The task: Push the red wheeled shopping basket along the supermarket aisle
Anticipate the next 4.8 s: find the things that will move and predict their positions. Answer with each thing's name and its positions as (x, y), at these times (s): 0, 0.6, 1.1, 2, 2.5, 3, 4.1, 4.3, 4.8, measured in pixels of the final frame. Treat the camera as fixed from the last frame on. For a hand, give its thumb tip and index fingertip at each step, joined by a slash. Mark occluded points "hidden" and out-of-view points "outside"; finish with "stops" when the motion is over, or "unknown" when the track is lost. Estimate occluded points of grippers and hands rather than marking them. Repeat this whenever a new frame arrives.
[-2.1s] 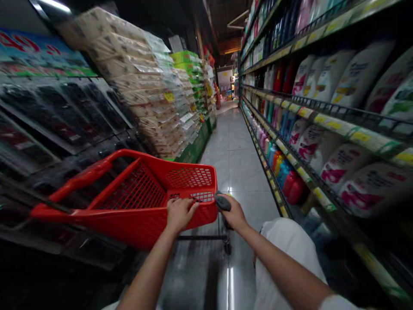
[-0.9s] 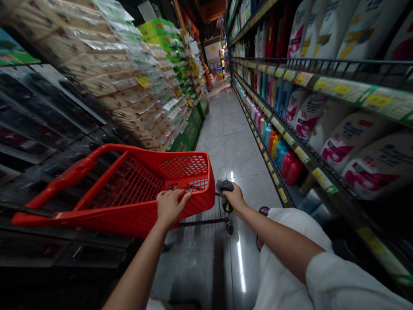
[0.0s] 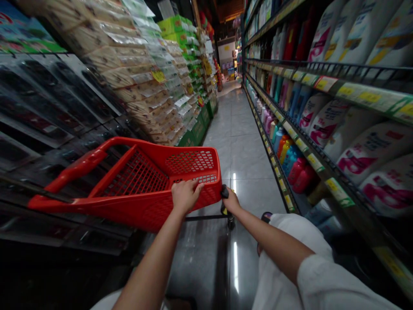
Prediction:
red wheeled shopping basket: (155, 187) (155, 186) (152, 189) (151, 192) stops
gray and yellow cleaning sponge: (225, 196) (225, 184) (221, 188) (213, 181) (213, 182) (226, 174) (227, 188) (224, 187) (226, 176)
left hand: (203, 184)/(199, 187) (206, 178)/(202, 180) (206, 177)/(201, 183) (201, 173)/(200, 184) (203, 171)/(202, 182) (204, 171)/(203, 182) (207, 178)/(203, 176) (186, 188)/(184, 181) (185, 184)/(180, 192)
right hand: (221, 195)/(220, 181) (221, 188)/(223, 174) (219, 194)/(221, 176) (219, 192)/(207, 176) (218, 192)/(207, 177) (223, 178)/(219, 169) (225, 192)/(223, 182) (222, 186)/(222, 179) (222, 179)/(221, 173)

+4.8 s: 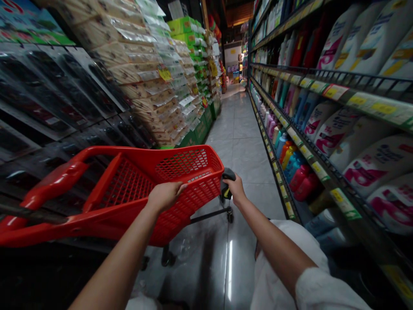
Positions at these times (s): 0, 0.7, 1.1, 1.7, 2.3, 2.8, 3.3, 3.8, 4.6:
red wheeled shopping basket: (150, 194) (149, 205) (151, 206) (150, 209) (148, 206) (148, 206) (149, 203) (149, 202) (145, 205)
gray and yellow cleaning sponge: (228, 180) (225, 187) (225, 168) (207, 179) (203, 186) (202, 187) (225, 170) (216, 175) (206, 199)
left hand: (187, 186)/(181, 193) (194, 187)/(188, 195) (196, 187)/(192, 189) (174, 201)/(167, 205) (170, 200)/(164, 205) (174, 193)/(167, 203) (176, 194)/(169, 203) stops
right hand: (224, 182)/(224, 176) (223, 187)/(222, 180) (224, 176)/(222, 160) (210, 187)/(204, 172) (208, 193)/(199, 183) (203, 195)/(199, 178) (222, 177)/(226, 163) (213, 180)/(218, 165) (208, 203)/(210, 184)

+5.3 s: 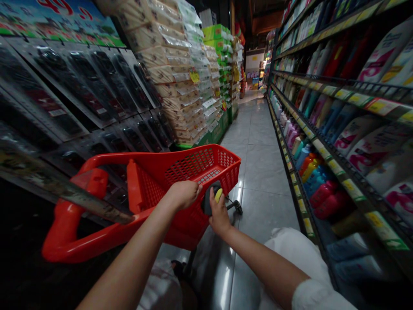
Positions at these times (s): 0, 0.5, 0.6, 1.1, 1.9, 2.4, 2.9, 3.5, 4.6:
red wheeled shopping basket: (174, 196) (176, 195) (176, 194) (171, 200) (140, 219) (148, 209) (156, 203) (154, 204) (150, 207)
gray and yellow cleaning sponge: (213, 197) (238, 176) (233, 173) (228, 177) (153, 215) (158, 207) (244, 174) (186, 199) (179, 214)
left hand: (203, 187)/(195, 195) (203, 187)/(196, 195) (203, 187)/(196, 195) (185, 202)/(191, 196) (20, 199)/(83, 211) (56, 178)/(106, 190) (80, 168)/(121, 183) (81, 164)/(118, 183) (89, 167)/(132, 179)
right hand: (214, 213)/(211, 188) (233, 180)/(239, 165) (230, 184)/(237, 166) (226, 186)/(224, 171) (161, 223)/(147, 211) (171, 211)/(157, 198) (246, 178)/(241, 167) (191, 212)/(186, 192) (182, 228)/(174, 204)

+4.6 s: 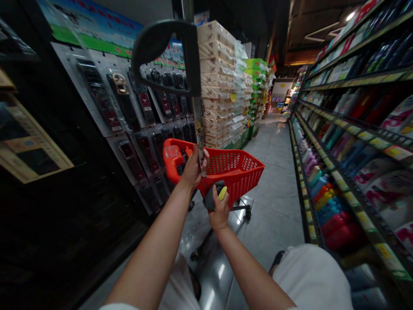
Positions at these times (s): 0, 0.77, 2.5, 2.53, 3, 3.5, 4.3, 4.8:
red wheeled shopping basket: (216, 175) (222, 176) (225, 172) (225, 172) (225, 171) (227, 170) (220, 168) (219, 169)
gray and yellow cleaning sponge: (214, 195) (209, 192) (223, 210) (225, 207) (225, 200) (243, 186) (213, 178) (215, 189)
right hand: (213, 205)/(213, 185) (206, 206)/(214, 187) (220, 213)/(227, 202) (223, 209)/(228, 199) (219, 210)/(228, 192) (240, 185)/(245, 180) (218, 189)/(212, 171) (213, 205)/(211, 187)

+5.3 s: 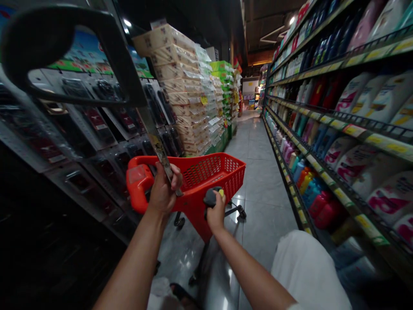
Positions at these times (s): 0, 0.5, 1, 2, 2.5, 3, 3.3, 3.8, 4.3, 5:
red wheeled shopping basket: (197, 187) (198, 187) (198, 187) (204, 183) (206, 184) (206, 182) (204, 182) (199, 186) (195, 193) (188, 201)
gray and yellow cleaning sponge: (212, 197) (213, 203) (224, 189) (240, 190) (216, 228) (210, 220) (212, 197) (201, 190) (178, 162) (148, 98)
left hand: (158, 160)/(177, 172) (158, 159)/(178, 172) (160, 159)/(178, 173) (165, 158)/(182, 172) (172, 154)/(190, 168) (176, 154)/(192, 167) (176, 154)/(193, 168) (172, 156)/(189, 168) (154, 166)/(177, 155) (155, 165)/(182, 156)
right hand: (211, 209)/(211, 191) (212, 214)/(206, 197) (226, 196)/(221, 184) (238, 195)/(241, 184) (213, 231)/(217, 220) (205, 223)/(214, 208) (205, 206)/(210, 188) (207, 200)/(199, 182) (177, 176)/(170, 155) (155, 118)/(130, 77)

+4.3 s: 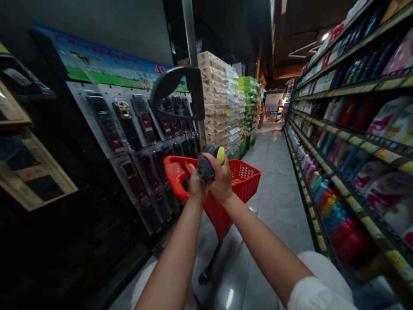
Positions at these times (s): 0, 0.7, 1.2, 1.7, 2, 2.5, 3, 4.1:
red wheeled shopping basket: (218, 189) (212, 196) (210, 196) (211, 193) (213, 192) (215, 188) (216, 189) (214, 186)
gray and yellow cleaning sponge: (209, 162) (201, 115) (159, 93) (206, 141) (208, 156) (213, 177) (220, 190) (208, 200)
left hand: (190, 163)/(207, 156) (190, 162)/(211, 158) (193, 164)/(214, 159) (191, 163)/(214, 158) (191, 164)/(213, 157) (192, 160)/(214, 156) (205, 162)/(217, 164) (206, 160)/(217, 160)
right hand: (207, 173)/(205, 156) (202, 128)/(194, 102) (170, 112)/(140, 96) (212, 147)/(197, 142) (210, 168)/(199, 159) (216, 190)/(205, 175) (226, 197)/(217, 184) (209, 212)/(206, 197)

